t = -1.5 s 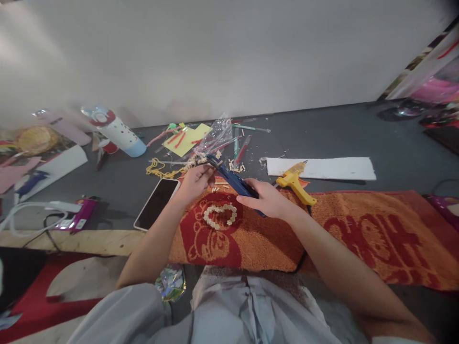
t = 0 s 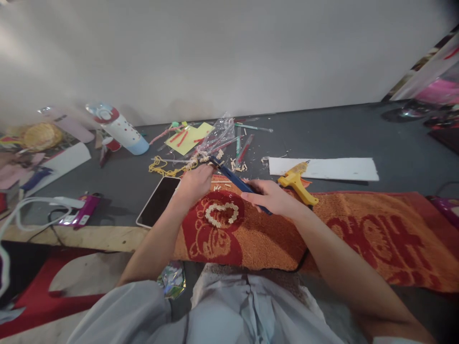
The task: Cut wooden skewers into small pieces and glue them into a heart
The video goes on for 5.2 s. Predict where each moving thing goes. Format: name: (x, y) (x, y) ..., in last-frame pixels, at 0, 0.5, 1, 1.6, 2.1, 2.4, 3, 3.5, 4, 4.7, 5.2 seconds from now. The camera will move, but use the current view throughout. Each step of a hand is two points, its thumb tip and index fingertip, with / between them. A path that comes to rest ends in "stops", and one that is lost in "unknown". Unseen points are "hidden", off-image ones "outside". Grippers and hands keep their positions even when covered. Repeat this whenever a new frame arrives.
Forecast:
thin wooden skewer: hidden hidden (203, 182) (205, 183) (211, 183) (212, 183) (215, 183) hidden hidden hidden hidden
left hand: (209, 172)/(213, 175) (208, 168)/(209, 170) (196, 162)/(196, 164) (199, 166)/(199, 168) (205, 194)/(207, 194) (206, 196)/(207, 194) (212, 191)/(212, 189) (215, 190)/(213, 188) (214, 188)/(212, 188) (218, 188)/(218, 187) (215, 189)/(213, 186)
right hand: (240, 194)/(238, 191) (241, 191)/(247, 191) (241, 202)/(248, 185) (247, 198)/(253, 185) (246, 194)/(257, 184) stops

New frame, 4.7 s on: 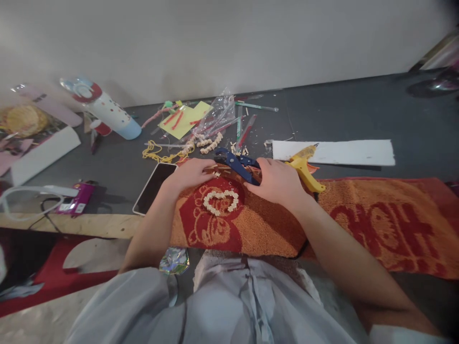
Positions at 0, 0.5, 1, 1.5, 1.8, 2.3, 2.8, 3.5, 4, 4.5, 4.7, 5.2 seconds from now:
thin wooden skewer: hidden hidden hidden hidden hidden (215, 169) (216, 167) hidden hidden (191, 199) (189, 199) hidden
left hand: (216, 175)/(216, 173) (213, 176)/(211, 173) (212, 173)/(213, 173) (213, 174)/(210, 173) (208, 172)/(208, 170) (207, 163)/(202, 170) (212, 166)/(210, 173) (217, 163)/(214, 172) (215, 160)/(213, 168) (213, 170)/(204, 179) (215, 173)/(204, 180) (214, 165)/(212, 169)

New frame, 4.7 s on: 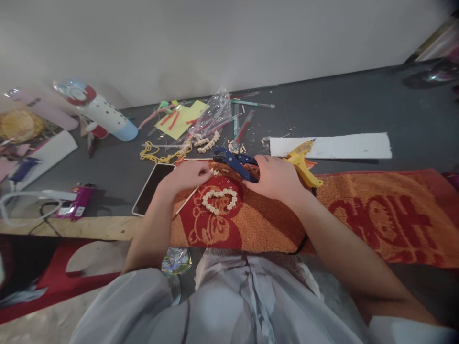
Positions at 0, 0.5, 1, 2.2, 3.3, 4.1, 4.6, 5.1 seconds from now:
thin wooden skewer: (188, 199) hidden hidden hidden hidden hidden hidden (204, 160)
left hand: (213, 172)/(202, 179) (212, 164)/(209, 169) (214, 175)/(220, 173) (210, 175)/(217, 170) (209, 175)/(214, 167) (210, 174)/(212, 170) (199, 158)/(199, 163) (201, 167)/(197, 171)

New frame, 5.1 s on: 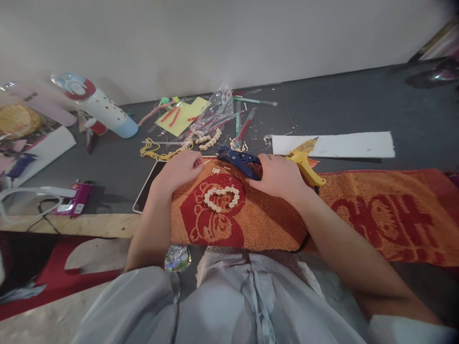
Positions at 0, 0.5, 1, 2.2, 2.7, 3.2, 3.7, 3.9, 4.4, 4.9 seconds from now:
thin wooden skewer: (206, 158) (204, 160) (191, 183) (196, 192) (196, 191) (190, 199) hidden hidden hidden (191, 179)
left hand: (203, 165)/(199, 168) (205, 163)/(202, 166) (207, 164)/(203, 166) (211, 173)/(207, 175) (208, 175)/(208, 175) (210, 173)/(210, 175) (211, 173)/(208, 174) (211, 173)/(208, 174) (206, 171)/(203, 170) (200, 152)/(198, 152)

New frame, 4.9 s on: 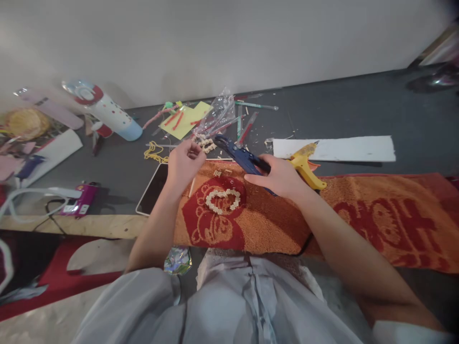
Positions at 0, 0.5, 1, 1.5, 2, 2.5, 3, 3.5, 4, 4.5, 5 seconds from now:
blue cutting pliers: (245, 159) (239, 164) (235, 167) stops
thin wooden skewer: (193, 182) (194, 179) (195, 182) (171, 182) stops
left hand: (202, 155)/(200, 155) (200, 150)/(198, 150) (202, 152)/(200, 151) (206, 150)/(204, 150) (210, 147)/(199, 151) (207, 155)/(201, 154) (208, 154)/(201, 153) (208, 155)/(203, 155) (211, 158)/(205, 158) (214, 159)/(206, 158) (209, 158)/(204, 157)
right hand: (245, 176)/(253, 168) (239, 181)/(243, 169) (237, 188)/(240, 169) (238, 186)/(241, 172) (239, 182)/(242, 174) (239, 182)/(239, 172) (239, 182)/(239, 170) (239, 183)/(239, 172) (239, 182)/(239, 173) (240, 181)/(239, 172) (240, 178)/(236, 169)

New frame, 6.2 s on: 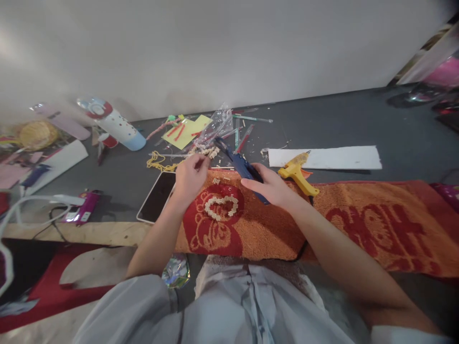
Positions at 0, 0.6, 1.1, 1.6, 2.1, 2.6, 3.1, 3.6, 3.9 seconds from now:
blue cutting pliers: (242, 166) (249, 159) (247, 160) (246, 161) (245, 161) (245, 163) (244, 163) stops
left hand: (208, 161)/(208, 166) (205, 175)/(205, 181) (207, 183)/(204, 189) (206, 188)/(204, 191) stops
right hand: (240, 180)/(244, 173) (246, 172)/(253, 170) (245, 174)/(250, 169) (245, 175)/(250, 170) (244, 176)/(250, 170) (243, 177)/(249, 172) stops

